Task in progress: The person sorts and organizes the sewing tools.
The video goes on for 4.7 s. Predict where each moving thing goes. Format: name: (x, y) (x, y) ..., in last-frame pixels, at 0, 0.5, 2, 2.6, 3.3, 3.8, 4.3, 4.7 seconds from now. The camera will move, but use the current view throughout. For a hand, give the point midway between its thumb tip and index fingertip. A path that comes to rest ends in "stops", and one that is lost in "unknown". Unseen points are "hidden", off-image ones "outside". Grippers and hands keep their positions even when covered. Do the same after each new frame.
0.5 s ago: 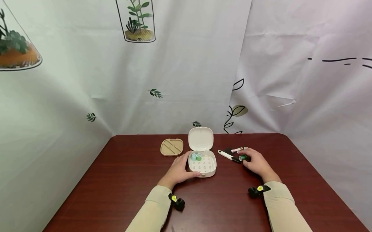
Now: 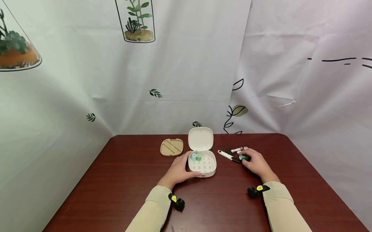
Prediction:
dark green thread spool: (244, 157) (234, 151) (205, 155) stops
right hand: (241, 158) (233, 152) (203, 157) (203, 158) (203, 157) (232, 142) (246, 145) (245, 150)

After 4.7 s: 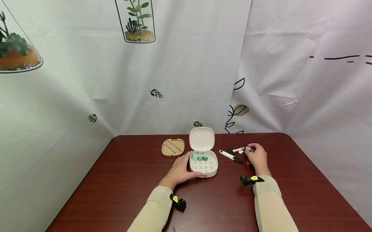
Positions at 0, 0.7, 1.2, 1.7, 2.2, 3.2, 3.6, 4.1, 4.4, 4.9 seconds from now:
olive gray thread spool: (248, 150) (236, 141) (219, 146) (212, 154) (211, 156) stops
right hand: (247, 150) (234, 140) (216, 146) (209, 155) (208, 158) (208, 158) (208, 156) (208, 157) (206, 163) unknown

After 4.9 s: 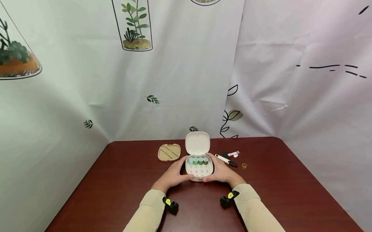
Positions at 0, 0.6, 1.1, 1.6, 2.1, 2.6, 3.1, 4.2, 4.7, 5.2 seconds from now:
tan divided insert tray: (169, 152) (169, 152) (170, 152) (168, 153) (171, 151) (184, 156) (198, 162) stops
left hand: (188, 167) (176, 154) (170, 157) (166, 156) (169, 153) (183, 161) (196, 164) (200, 168) (193, 163) (191, 165)

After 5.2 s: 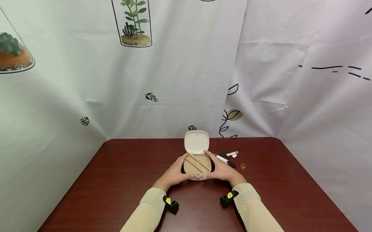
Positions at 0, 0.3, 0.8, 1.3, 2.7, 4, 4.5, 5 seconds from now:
white thread snips with black cap: (225, 160) (224, 160) (223, 160) (211, 155) (197, 163) stops
small white needle tube: (232, 153) (232, 153) (232, 153) (232, 153) (232, 153) (230, 154) (229, 153) (220, 150)
right hand: (202, 163) (218, 157) (220, 161) (207, 157) (191, 165) (228, 155) (228, 154) (217, 150)

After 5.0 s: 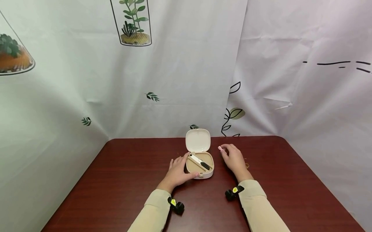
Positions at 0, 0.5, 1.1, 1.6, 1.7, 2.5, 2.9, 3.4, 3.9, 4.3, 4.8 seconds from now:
small white needle tube: (221, 150) (205, 154) (200, 156) stops
gold ring thimble: (247, 166) (247, 166) (247, 166) (247, 166) (247, 166) (246, 164) (245, 164) (236, 159) (218, 157) (210, 160) (210, 161)
right hand: (219, 150) (203, 156) (197, 158) (197, 157) (197, 156) (236, 156) (245, 167) (234, 161) (216, 160) (207, 163) (206, 163)

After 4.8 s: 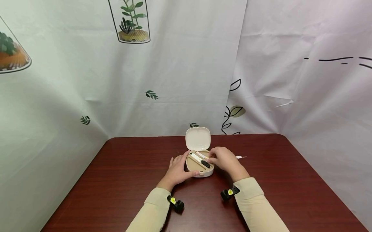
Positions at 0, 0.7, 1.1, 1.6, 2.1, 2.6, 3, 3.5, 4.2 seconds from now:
white needle threader: (239, 157) hidden hidden (238, 157) (237, 154) (230, 146) (211, 147) (205, 153) (204, 154)
right hand: (206, 162) (210, 155) (233, 150) (238, 158) (239, 157) (230, 148) (211, 149) (203, 155) (207, 149)

